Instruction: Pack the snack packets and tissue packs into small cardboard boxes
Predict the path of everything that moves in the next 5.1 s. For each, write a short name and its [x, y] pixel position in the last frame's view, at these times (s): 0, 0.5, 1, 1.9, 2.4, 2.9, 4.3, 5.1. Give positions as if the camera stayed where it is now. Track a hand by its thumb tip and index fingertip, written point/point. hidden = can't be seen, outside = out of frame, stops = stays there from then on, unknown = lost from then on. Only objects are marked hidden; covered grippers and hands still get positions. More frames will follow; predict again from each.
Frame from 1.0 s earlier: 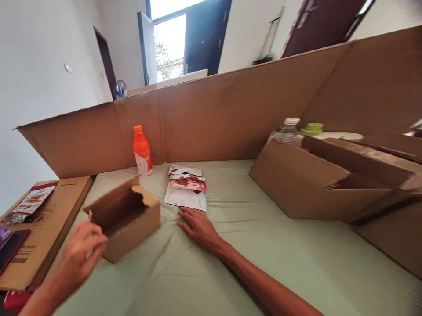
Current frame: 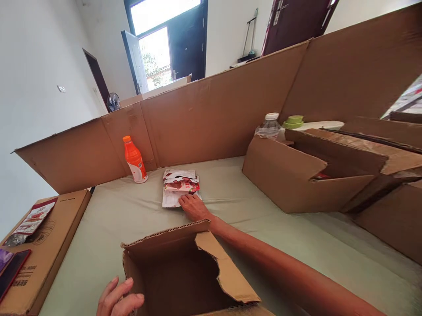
small cardboard box with torn flaps: [182, 307] [179, 307] outside [183, 288] [189, 308] outside [191, 291] [183, 280]
white Super Meal pouch: [174, 199] [247, 172] [170, 314] [207, 296] stops
red and white snack packet: [181, 186] [181, 186] [181, 186] [181, 186] [178, 199] [178, 277] [194, 288] [194, 288]
white Super Meal pouch: [180, 176] [180, 176] [180, 176] [180, 176] [180, 176] [180, 176] [180, 176] [196, 174]
right hand: [184, 206]/[179, 206] [245, 190]/[227, 184] [195, 295]/[194, 314] [195, 195]/[188, 193] [186, 197]/[181, 199] [191, 266]/[193, 277] [195, 228]/[183, 231] [199, 174]/[198, 176]

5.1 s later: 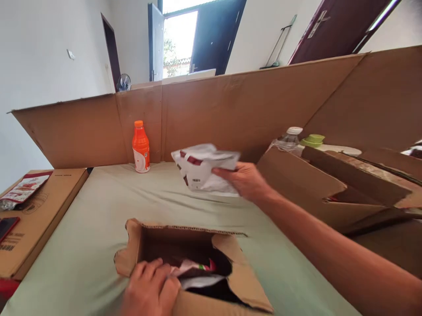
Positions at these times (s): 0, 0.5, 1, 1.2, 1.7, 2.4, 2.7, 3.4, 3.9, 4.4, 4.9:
small cardboard box with torn flaps: [188, 270] [198, 286] [195, 278] [193, 274] [190, 270] [193, 267] [195, 269] [195, 264] [196, 274] stops
white Super Meal pouch: [206, 169] [192, 255] [170, 251] [171, 250] [182, 248] [182, 248] [182, 248] hidden hidden hidden hidden
left hand: [160, 291]/[177, 284] outside/[178, 296] outside/[178, 303] outside/[176, 296] outside/[179, 291] [148, 315]/[142, 268] [146, 294]/[143, 258] [148, 271]/[160, 253] [151, 291]/[155, 259] [150, 292]/[153, 262] [163, 299]/[173, 278]
right hand: [210, 169]/[206, 172] [213, 252]/[213, 263] [187, 243]/[185, 247] [185, 244]/[185, 246] [204, 251]/[199, 243] [219, 250]/[197, 224] [221, 243]/[203, 226] [232, 260]/[209, 240] outside/[216, 259] outside/[212, 262] outside/[211, 262]

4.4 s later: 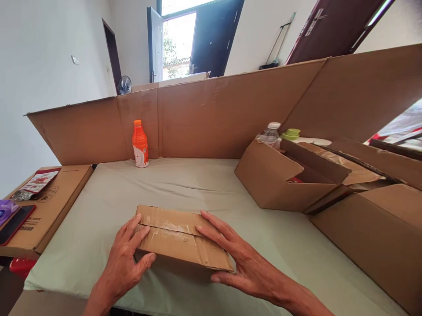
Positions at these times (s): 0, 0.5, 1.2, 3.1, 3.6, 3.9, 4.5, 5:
small cardboard box with torn flaps: [183, 241] [183, 239] [176, 239] [372, 242] stops
left hand: [147, 250]/[149, 229] [156, 251]/[164, 236] [133, 251]/[130, 228] [293, 286]/[308, 252] [243, 289]/[249, 267] [249, 295]/[250, 271] [201, 230]/[204, 220] [200, 232]/[203, 228]
right hand: [211, 278]/[195, 228] [207, 267]/[194, 227] [205, 264]/[194, 224] outside [287, 305]/[273, 286] unknown

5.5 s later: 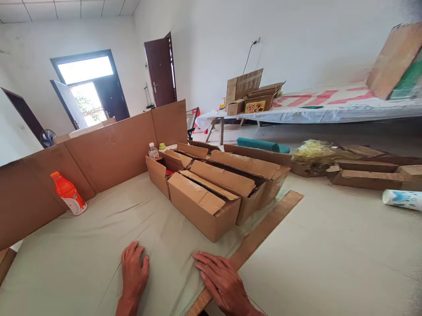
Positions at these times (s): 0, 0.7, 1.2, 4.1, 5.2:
white Super Meal pouch: hidden hidden hidden [168, 176] [100, 197]
red and white snack packet: hidden hidden hidden [187, 199] [107, 193]
white Super Meal pouch: hidden hidden hidden [202, 197] [112, 186]
left hand: [142, 256]/[144, 249] [189, 292]/[190, 274] [179, 269]/[186, 257] [166, 241]/[168, 228] [138, 202]/[144, 190]
right hand: [204, 271]/[194, 267] [231, 242]/[220, 238] [215, 203]/[215, 198] [161, 179]/[178, 189] [161, 169]/[162, 169]

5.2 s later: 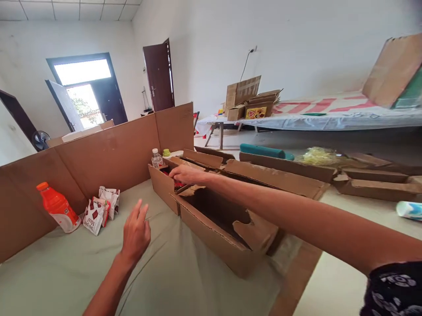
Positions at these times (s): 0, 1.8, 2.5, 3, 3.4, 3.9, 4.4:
pair of red snack packets: [177, 183] [128, 237] [78, 245] stops
bunch of red and white pouches: hidden hidden hidden [248, 186] [230, 188] [247, 186] [198, 199]
long brown cardboard box: [254, 200] [254, 200] [247, 193] [264, 195] [260, 197] [265, 211] [239, 196]
left hand: [141, 222]/[148, 206] [115, 291]/[122, 277] [101, 265]/[102, 251] [206, 198]/[223, 186] [219, 197]/[236, 200] [221, 203]/[233, 206] [135, 273]/[141, 260]
right hand: [168, 180]/[168, 180] [130, 221]/[133, 225] [217, 170]/[212, 175] unknown

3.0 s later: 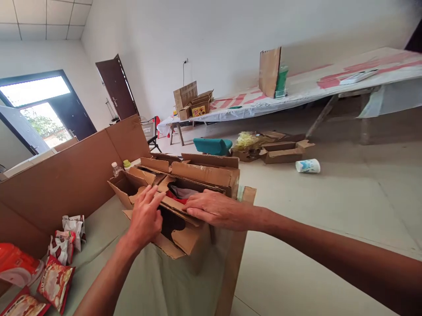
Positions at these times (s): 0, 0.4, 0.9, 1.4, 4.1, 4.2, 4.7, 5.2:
bunch of red and white pouches: [181, 194] [177, 194] [185, 191] [144, 218] [40, 274] stops
pair of purple tissue packs: hidden hidden hidden hidden [141, 179] [140, 179] [141, 174] [113, 178]
long brown cardboard box: [191, 200] [193, 201] [197, 214] [174, 206] stops
small taped cardboard box: [148, 171] [148, 171] [148, 171] hidden hidden [143, 178] [147, 185] [149, 177]
left hand: [153, 212]/[164, 198] [165, 207]/[179, 206] [168, 213]/[179, 212] outside/[107, 298] unknown

